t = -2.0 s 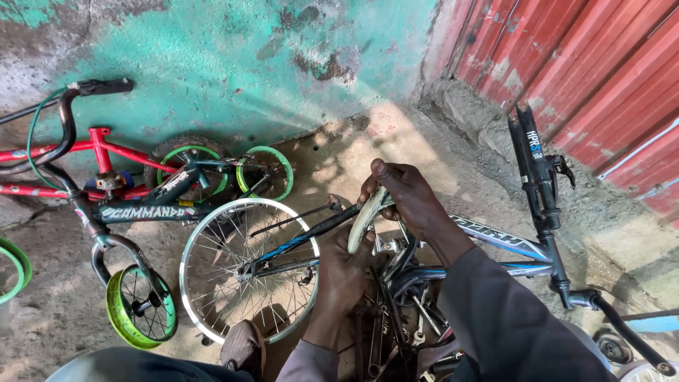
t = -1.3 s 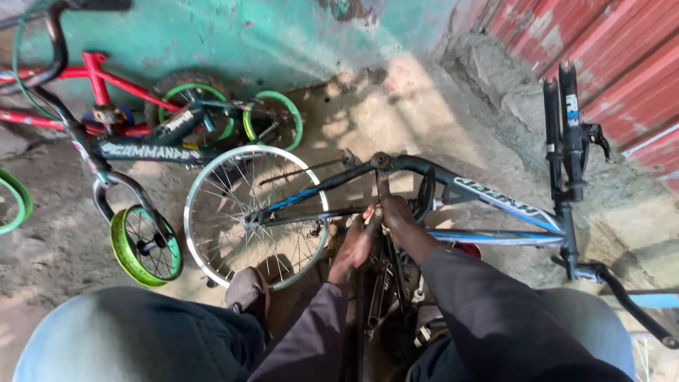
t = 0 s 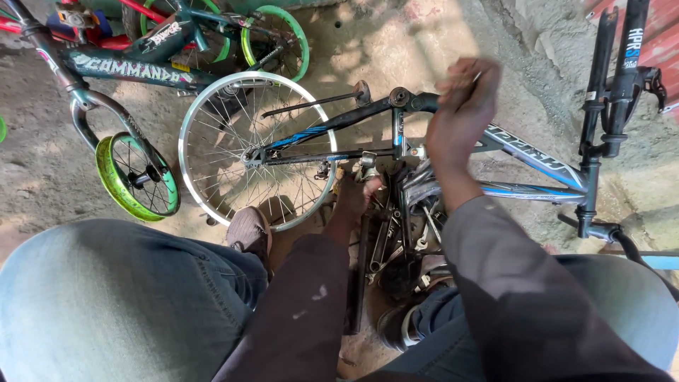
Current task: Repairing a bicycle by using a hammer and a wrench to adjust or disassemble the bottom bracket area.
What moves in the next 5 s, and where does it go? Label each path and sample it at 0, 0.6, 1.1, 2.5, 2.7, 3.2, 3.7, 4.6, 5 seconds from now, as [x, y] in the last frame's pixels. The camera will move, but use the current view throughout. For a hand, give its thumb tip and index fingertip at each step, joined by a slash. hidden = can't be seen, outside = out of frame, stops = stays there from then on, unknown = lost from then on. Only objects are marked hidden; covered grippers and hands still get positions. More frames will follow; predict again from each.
cream-coloured metal brake lever: [368, 170] [367, 160] [384, 163] [365, 176] [365, 175] [370, 168] [385, 152] [390, 152] [393, 149]
thin metal pin tool: hidden [421, 110] [411, 147] hidden hidden [376, 167] [410, 148] [426, 147] [431, 146]
left hand: [382, 181]/[375, 181] [389, 167]/[369, 163] [401, 174]/[395, 166] [383, 190]/[367, 181] [387, 193]/[366, 180] [389, 179]/[373, 177] [405, 162]/[384, 159] [401, 155]/[397, 142] [403, 157]/[402, 134]
right hand: [458, 91]/[452, 72] [442, 91]/[444, 86] [428, 124]/[424, 119] [384, 169]/[380, 154] [383, 171]/[374, 167] [396, 155]/[384, 158] [428, 132]/[415, 139] [463, 131]/[440, 138] [485, 130]/[459, 138]

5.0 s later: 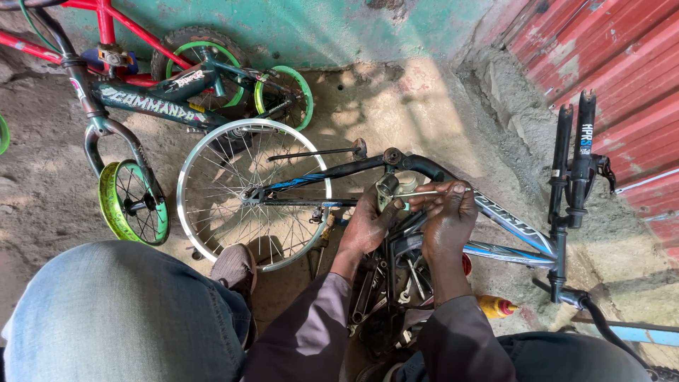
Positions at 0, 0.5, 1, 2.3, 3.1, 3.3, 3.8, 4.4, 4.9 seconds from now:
cream-coloured metal brake lever: [386, 193] [389, 191] [374, 183] [411, 183] [414, 187] [417, 184] [421, 178] [425, 194] [418, 192]
thin metal pin tool: [419, 193] [416, 192] [405, 193] [427, 193] [428, 195] [430, 192] [429, 188] [429, 201] [426, 197]
left hand: [395, 201]/[393, 182] [398, 199]/[405, 182] [383, 193]/[388, 179] [422, 197]/[422, 172] [421, 203]/[434, 186] [429, 198]/[435, 173] [423, 186]/[405, 161] [428, 208]/[417, 183] [416, 206]/[410, 183]
right hand: [463, 185]/[443, 189] [461, 185]/[441, 191] [431, 191]/[416, 191] [440, 199]/[438, 208] [446, 202]/[445, 218] [448, 197]/[446, 213] [443, 195]/[446, 213] [443, 205]/[450, 223] [442, 204]/[444, 220]

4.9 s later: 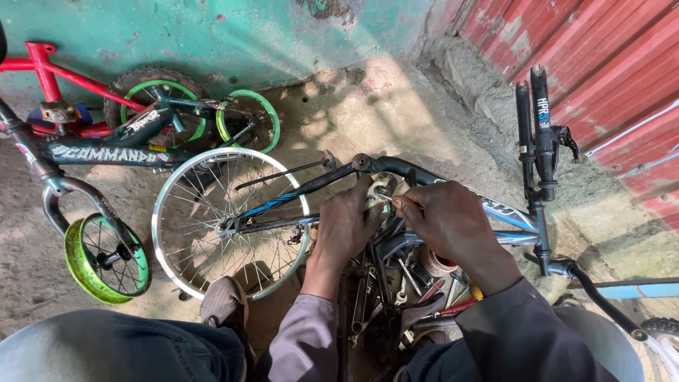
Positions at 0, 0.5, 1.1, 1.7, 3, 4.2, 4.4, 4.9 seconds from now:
cream-coloured metal brake lever: [381, 192] [337, 192] [361, 199] [369, 190] [377, 192] [369, 194] stops
thin metal pin tool: [386, 197] [380, 199] [373, 201] [380, 197] [387, 202] [393, 199] [379, 200] [386, 195]
left hand: [381, 206]/[372, 184] [349, 202]/[351, 198] [372, 205]/[379, 198] [378, 201]/[390, 179] [384, 204]/[395, 178] [378, 202]/[387, 182] stops
right hand: [402, 202]/[408, 217] [435, 186]/[426, 185] [394, 201]/[388, 205] [400, 202]/[393, 214] [402, 208]/[403, 226] [397, 200]/[401, 213] [396, 199]/[398, 214] [402, 193]/[403, 207]

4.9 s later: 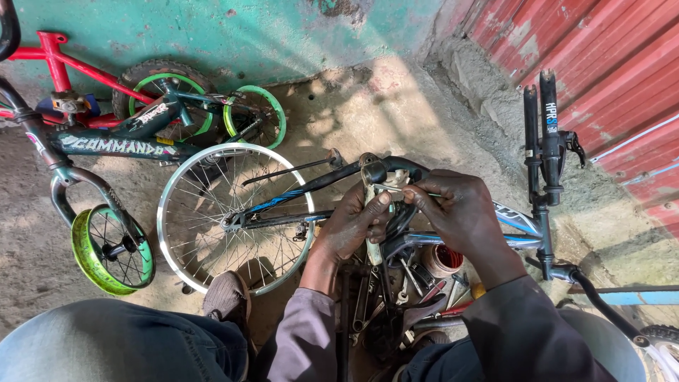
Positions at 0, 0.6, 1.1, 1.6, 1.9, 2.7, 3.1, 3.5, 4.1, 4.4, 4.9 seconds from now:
cream-coloured metal brake lever: [375, 186] [386, 185] [380, 174] [387, 187] [393, 194] [359, 217] [335, 231] [338, 235] [335, 238] [333, 232] [340, 235]
thin metal pin tool: [395, 189] [399, 192] [387, 185] [394, 196] [403, 201] [380, 203] [339, 289] [339, 289] [339, 289] [339, 289] hidden
metal-handled ball-peen hammer: [345, 322] [345, 322] [345, 322] [345, 322] [345, 322] [345, 322] [345, 322] [352, 308] [354, 303] [356, 274] [397, 245]
left hand: [382, 196]/[396, 182] [396, 198]/[404, 175] [387, 183]/[371, 158] [387, 203]/[378, 174] [389, 214]/[383, 185] [376, 225]/[361, 218] [353, 230]/[338, 229] [351, 236]/[341, 229] [342, 245]/[342, 234] [337, 233]/[336, 231] [341, 230]/[345, 232]
right hand: [410, 188]/[410, 203] [413, 194]/[414, 210] [405, 191]/[404, 209] [406, 195]/[412, 209] [410, 199]/[419, 214] [376, 200]/[374, 189] [370, 271]/[373, 280] [342, 311]/[357, 307] [362, 281]/[354, 290] [384, 263]/[373, 271] [391, 252]/[379, 268]

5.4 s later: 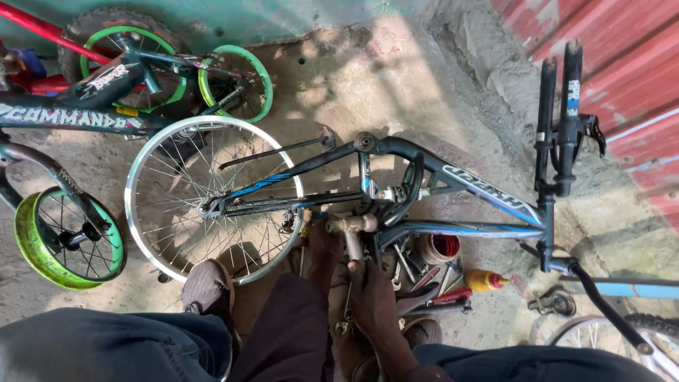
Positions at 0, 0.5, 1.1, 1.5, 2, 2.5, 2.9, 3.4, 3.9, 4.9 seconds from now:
metal-handled ball-peen hammer: [356, 267] [364, 259] [354, 262] [361, 258] [357, 261] [359, 264] [382, 257] [383, 257] [373, 254] [375, 258]
left hand: [336, 227]/[337, 222] [351, 226]/[346, 232] [345, 229]/[338, 224] [350, 225]/[342, 221] [349, 233]/[341, 223] [351, 231]/[347, 224] [345, 234]/[337, 219] [353, 237]/[338, 220] [356, 236]/[343, 217] [333, 220]/[339, 219]
right hand: [354, 265]/[358, 273] [362, 259]/[369, 263] [355, 264]/[363, 266] [358, 260]/[368, 266] [358, 262]/[366, 265] [356, 269]/[362, 275] [381, 250]/[373, 268] [382, 249]/[375, 269] [371, 251]/[369, 265] [364, 254]/[367, 270]

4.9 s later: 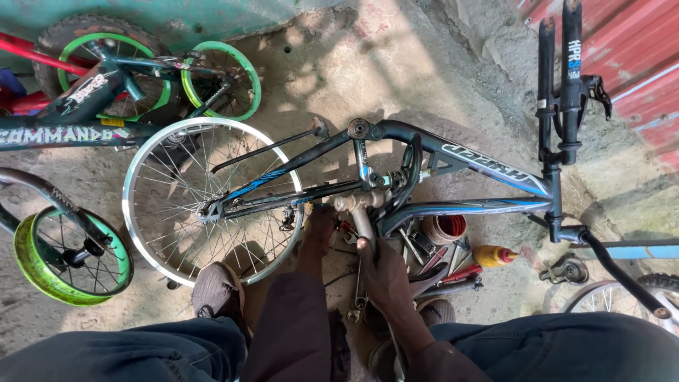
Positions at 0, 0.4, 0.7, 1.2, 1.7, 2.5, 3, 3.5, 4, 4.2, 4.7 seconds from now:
metal-handled ball-peen hammer: [369, 247] [371, 242] [376, 245] [377, 244] [367, 238] [363, 249] [369, 242] [366, 240] [368, 240] [352, 256] [345, 257]
left hand: [329, 211]/[335, 208] [348, 207]/[346, 215] [345, 206]/[342, 215] [345, 208]/[345, 220] [342, 202]/[342, 209] [333, 206]/[336, 207] [333, 202]/[334, 207] [336, 204]/[338, 205] [332, 203]/[336, 208] [329, 206]/[331, 210] [333, 212]/[327, 201]
right hand: [360, 243]/[365, 258] [362, 238]/[368, 253] [365, 246]/[373, 245] [366, 243]/[372, 245] [358, 250]/[359, 243] [358, 246]/[359, 254] [357, 244]/[356, 249] [359, 240]/[363, 247] [358, 238]/[357, 258] [348, 250]/[349, 270] [338, 256]/[346, 276]

